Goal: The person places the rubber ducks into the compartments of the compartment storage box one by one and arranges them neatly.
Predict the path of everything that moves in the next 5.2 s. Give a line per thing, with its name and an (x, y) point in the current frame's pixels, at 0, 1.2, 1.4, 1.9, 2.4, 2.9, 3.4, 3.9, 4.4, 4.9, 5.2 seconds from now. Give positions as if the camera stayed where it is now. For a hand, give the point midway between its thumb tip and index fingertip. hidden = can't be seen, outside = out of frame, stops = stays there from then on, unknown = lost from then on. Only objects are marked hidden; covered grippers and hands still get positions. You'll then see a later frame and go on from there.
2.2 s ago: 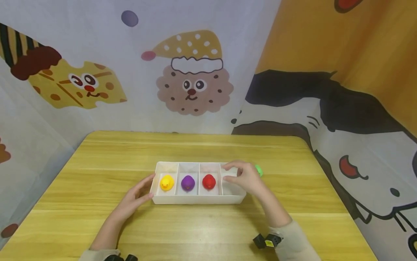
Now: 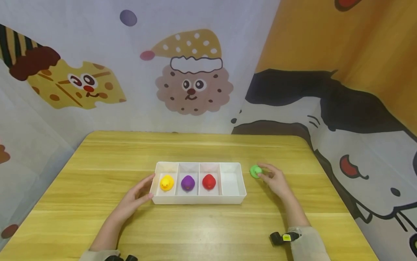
green rubber duck: (256, 172) (255, 172) (256, 172) (256, 170) (254, 168) (250, 168) (244, 169) (236, 173) (233, 177) stops
right hand: (259, 170) (260, 170) (260, 170) (259, 169) (258, 167) (254, 168) (248, 171) (240, 175) (235, 178) stops

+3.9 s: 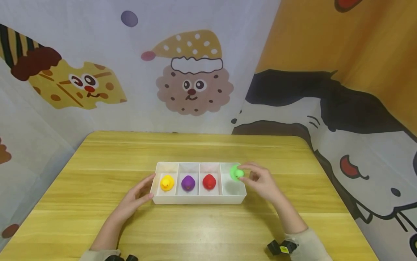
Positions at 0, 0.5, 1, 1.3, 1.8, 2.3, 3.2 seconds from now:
green rubber duck: (237, 173) (233, 177) (232, 179) (231, 179) (230, 182) stops
right hand: (240, 175) (235, 178) (234, 180) (234, 180) (231, 182) stops

